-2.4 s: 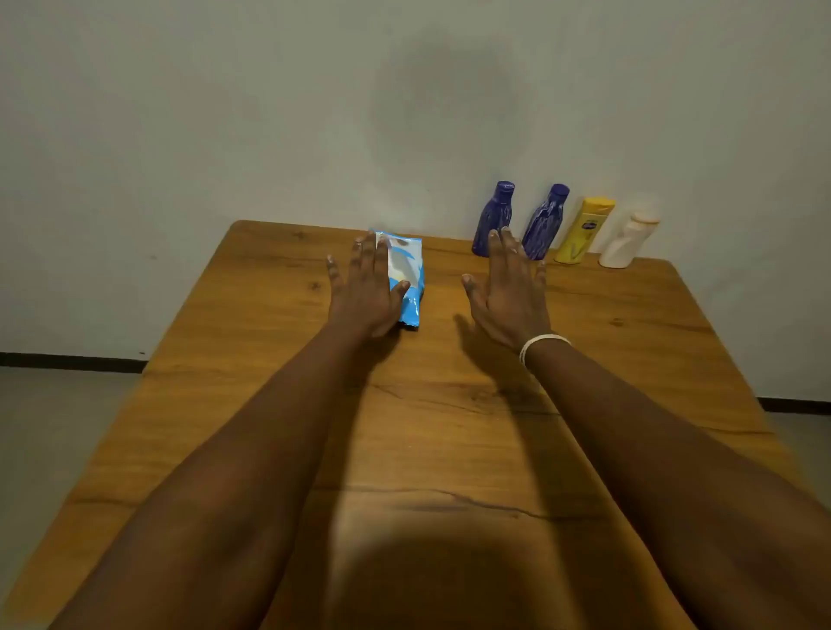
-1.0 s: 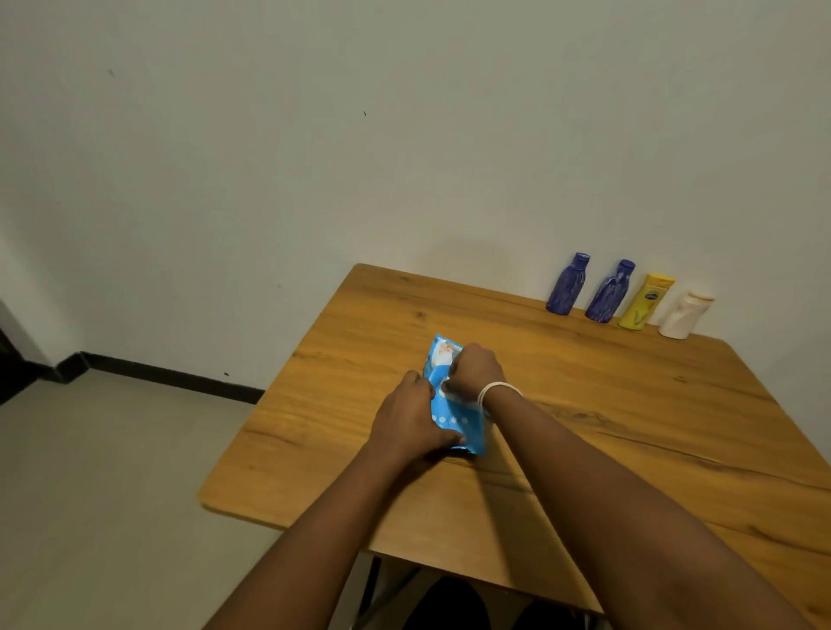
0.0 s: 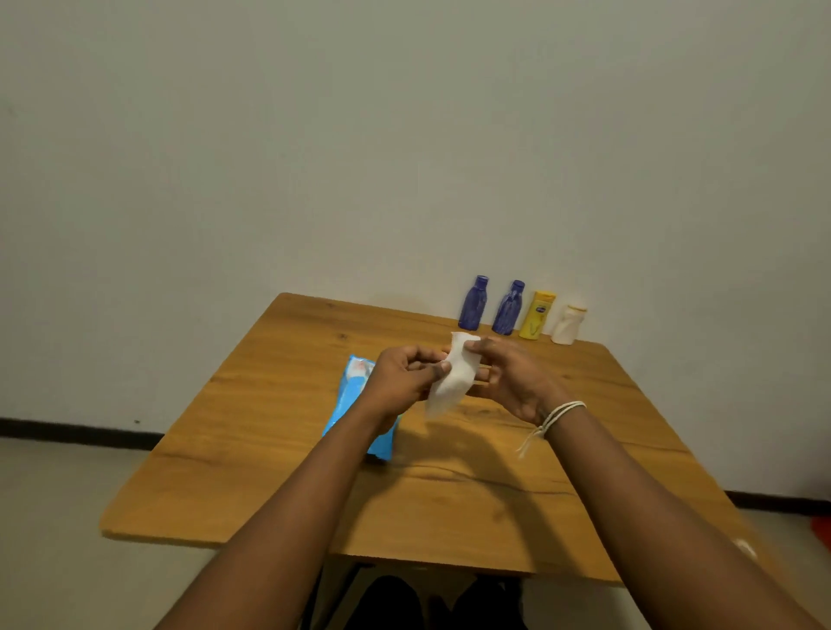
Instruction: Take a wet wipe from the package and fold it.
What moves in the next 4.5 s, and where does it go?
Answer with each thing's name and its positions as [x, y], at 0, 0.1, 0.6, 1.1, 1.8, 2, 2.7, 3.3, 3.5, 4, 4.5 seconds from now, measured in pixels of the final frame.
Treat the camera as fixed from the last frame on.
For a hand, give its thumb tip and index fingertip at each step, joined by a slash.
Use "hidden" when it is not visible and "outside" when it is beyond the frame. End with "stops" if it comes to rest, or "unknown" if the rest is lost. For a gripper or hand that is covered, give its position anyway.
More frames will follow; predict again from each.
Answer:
white wet wipe: [453, 373] [468, 383] [500, 389] [533, 385] [523, 392] [537, 383] [519, 395] [523, 388] [526, 378] [536, 375] [542, 378]
left hand: [446, 367]/[445, 361] [464, 367]/[459, 358] [497, 379]/[491, 364] [527, 391]/[529, 368] [537, 388]/[522, 346] [534, 391]/[523, 360] [506, 380]/[487, 359] [512, 392]/[503, 356] [508, 381]/[507, 354] [514, 354]/[521, 344] [503, 356]/[529, 359]
right hand: [463, 345]/[453, 344] [481, 352]/[475, 350] [514, 377]/[526, 356] [535, 388]/[538, 370] [534, 380]/[527, 382] [533, 380]/[526, 380] [537, 384]/[537, 363] [539, 388]/[537, 364] [546, 387]/[547, 342] [557, 368]/[554, 367] [566, 373]/[560, 375]

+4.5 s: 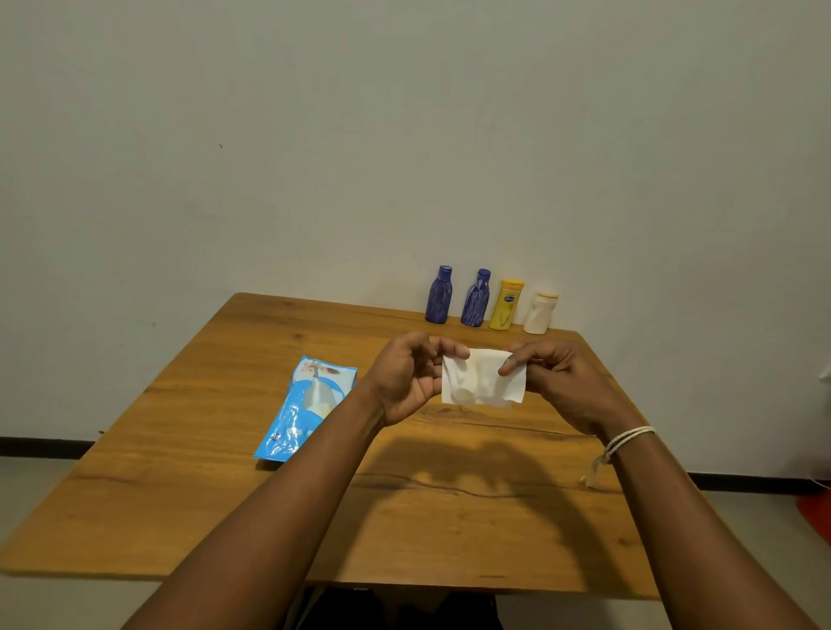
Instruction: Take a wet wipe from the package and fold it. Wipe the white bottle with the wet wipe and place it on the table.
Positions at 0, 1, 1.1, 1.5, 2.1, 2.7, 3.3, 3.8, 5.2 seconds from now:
white wet wipe: [483, 377] [483, 364] [483, 365] [474, 360] [470, 357] [484, 359] [489, 361] [488, 378] [577, 376]
left hand: [443, 354]/[467, 357] [466, 350]/[481, 337] [466, 349]/[481, 337] [458, 341]/[474, 333] [454, 335]/[467, 328] [462, 352]/[472, 338] [473, 356]/[476, 353] [453, 370]/[470, 370] [545, 317]/[548, 299]
right hand: [512, 369]/[501, 372] [485, 376]/[483, 345] [485, 376]/[477, 351] [488, 354]/[480, 350] [474, 369]/[477, 362] [499, 353]/[486, 342] [490, 362]/[476, 355] [492, 376]/[494, 377] [572, 372]/[578, 371]

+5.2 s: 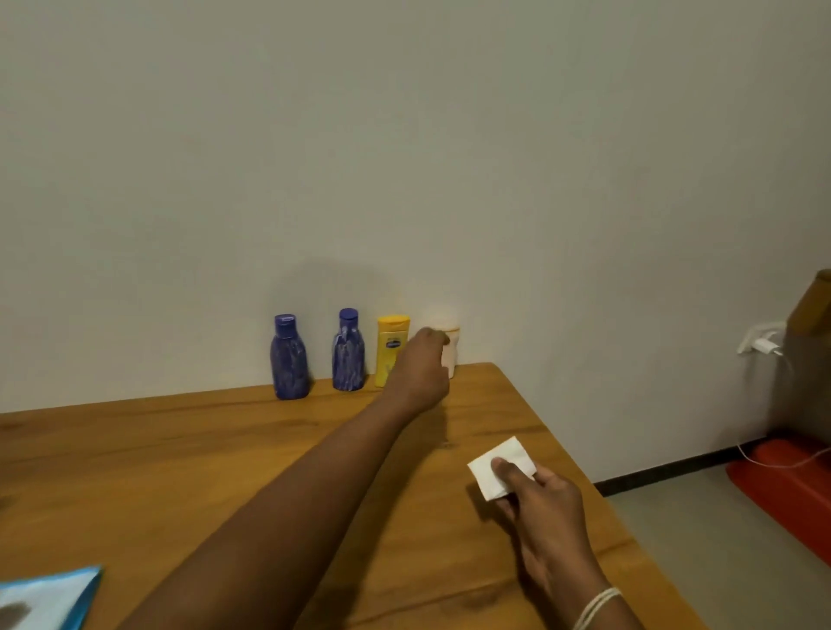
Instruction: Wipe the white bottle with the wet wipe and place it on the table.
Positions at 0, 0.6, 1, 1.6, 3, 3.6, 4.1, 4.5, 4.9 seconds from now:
white wet wipe: [501, 468] [529, 434] [428, 493] outside outside outside outside outside outside
white bottle: [447, 352] [481, 381] [424, 599] outside outside outside outside outside outside
left hand: [443, 369]/[444, 340] [497, 374]/[484, 344] [459, 531]/[430, 441] outside outside outside [111, 593]/[131, 619] [225, 586]/[301, 476] outside/[339, 519]
right hand: [493, 462]/[502, 458] [529, 431]/[535, 423] [446, 494]/[419, 461] outside outside outside unknown

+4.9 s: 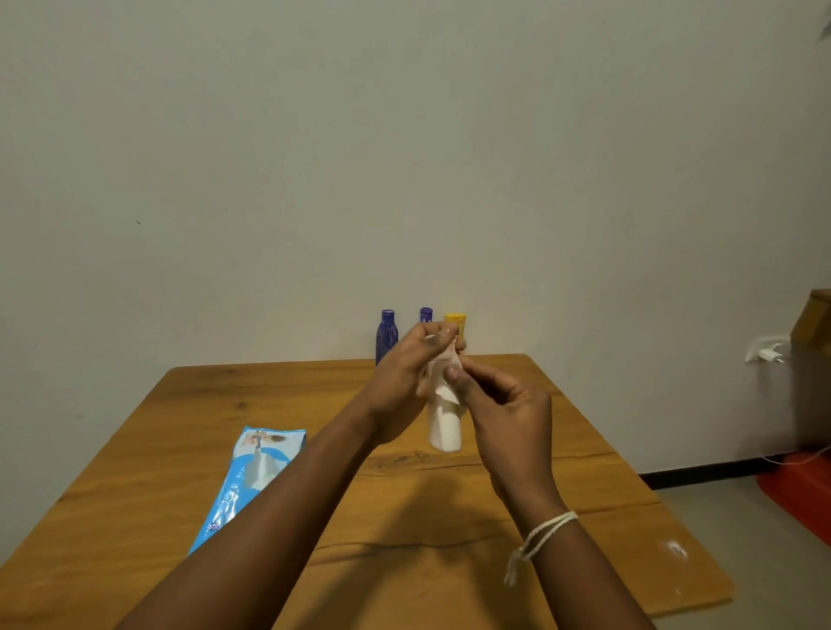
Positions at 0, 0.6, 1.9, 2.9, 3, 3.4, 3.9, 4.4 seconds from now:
white wet wipe: [448, 378] [432, 362] [407, 385] [405, 382] [422, 364] [410, 387] [406, 394] [417, 350]
white bottle: [445, 397] [431, 404] [397, 360] [379, 356] [378, 355] [387, 377] [380, 371] [408, 413]
left hand: [449, 332]/[462, 334] [425, 332]/[439, 337] [377, 303]/[380, 303] [320, 317]/[318, 312] [334, 310]/[329, 306] [373, 318]/[377, 311] [401, 335]/[386, 308] [427, 365]/[399, 312]
right hand: [455, 371]/[459, 353] [435, 359]/[442, 337] [406, 375]/[410, 362] [408, 372]/[414, 369] [420, 352]/[421, 352] [408, 380]/[400, 381] [412, 389]/[401, 379] [422, 349]/[421, 336]

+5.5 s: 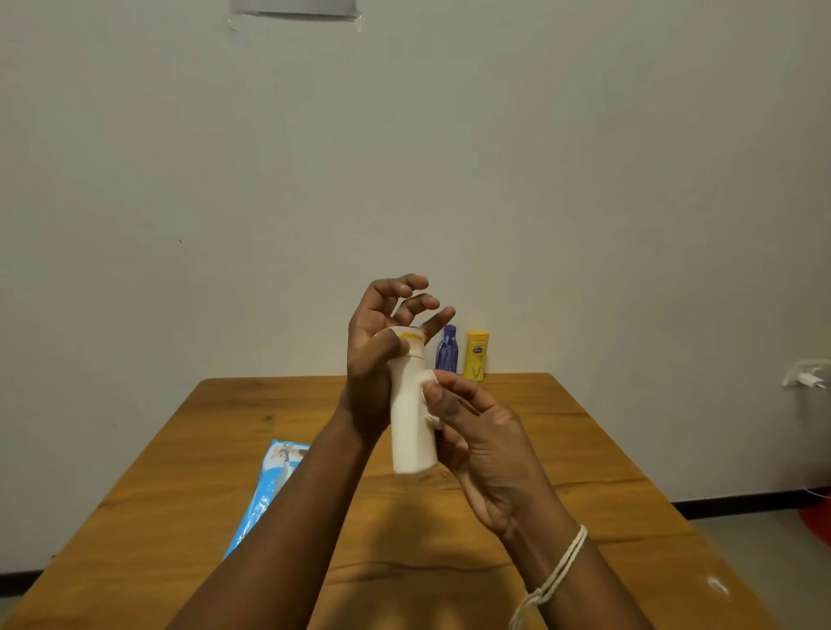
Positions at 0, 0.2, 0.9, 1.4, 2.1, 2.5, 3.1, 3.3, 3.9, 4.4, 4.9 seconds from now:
white wet wipe: [430, 399] [466, 391] [471, 390] [471, 388] [472, 421] [445, 386] [469, 442] [470, 407] [464, 377] [479, 398] [460, 387]
white bottle: [413, 400] [448, 395] [442, 364] [440, 368] [445, 402] [453, 416] [435, 386] [432, 357] [419, 361] [446, 401] [447, 432]
left hand: [415, 335]/[423, 297] [456, 322]/[443, 327] [413, 316]/[428, 325] [408, 324]/[419, 340] [442, 380]/[444, 349] [473, 406]/[474, 372] [414, 348]/[422, 335] [399, 318]/[412, 316] [391, 329]/[392, 321] [419, 376]/[423, 339] [452, 391]/[450, 374]
right hand: [430, 395]/[426, 377] [465, 384]/[470, 368] [479, 396]/[481, 374] [464, 403]/[470, 379] [474, 408]/[472, 394] [459, 381]/[452, 365] [470, 442]/[467, 428] [480, 388]/[483, 372] [472, 364]/[476, 355] [467, 414]/[461, 399] [463, 392]/[471, 373]

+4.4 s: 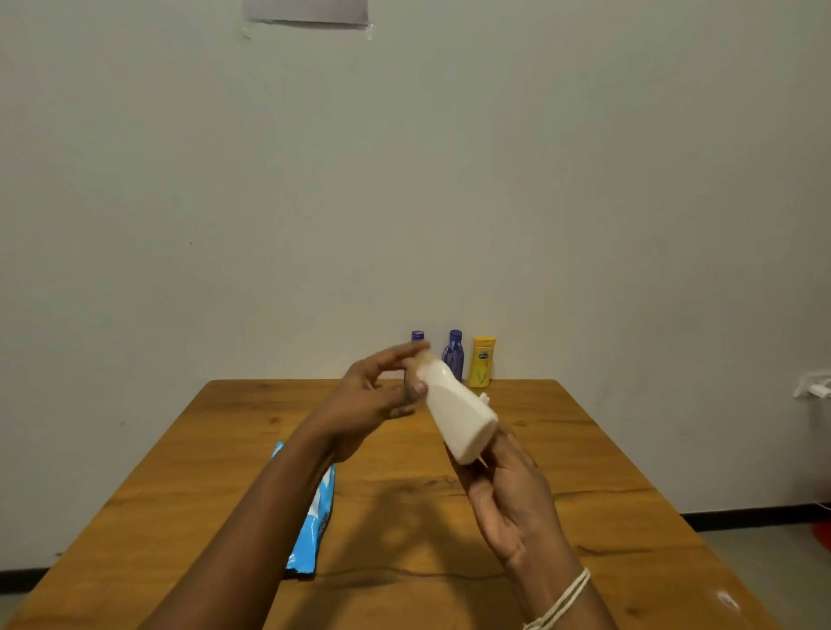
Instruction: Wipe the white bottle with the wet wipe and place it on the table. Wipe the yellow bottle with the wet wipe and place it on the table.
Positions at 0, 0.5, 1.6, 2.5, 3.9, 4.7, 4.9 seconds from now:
white wet wipe: [486, 404] [467, 392] [483, 461] [544, 384] [532, 395] [497, 402] [473, 388]
white bottle: [453, 407] [457, 437] [461, 388] [524, 351] [515, 362] stops
yellow bottle: [482, 362] [482, 362] [482, 362] [482, 362] [482, 362] [488, 398] [476, 417]
left hand: [426, 381]/[430, 344] [459, 396]/[457, 380] [446, 367]/[435, 349] [527, 352]/[518, 339] [508, 348]/[504, 332] [480, 370]/[477, 367] [465, 376]/[468, 372]
right hand: [474, 420]/[468, 405] [470, 398]/[479, 379] [482, 450]/[481, 442] [547, 378]/[546, 377] [537, 389]/[538, 387] [496, 398]/[497, 391] [478, 392]/[476, 382]

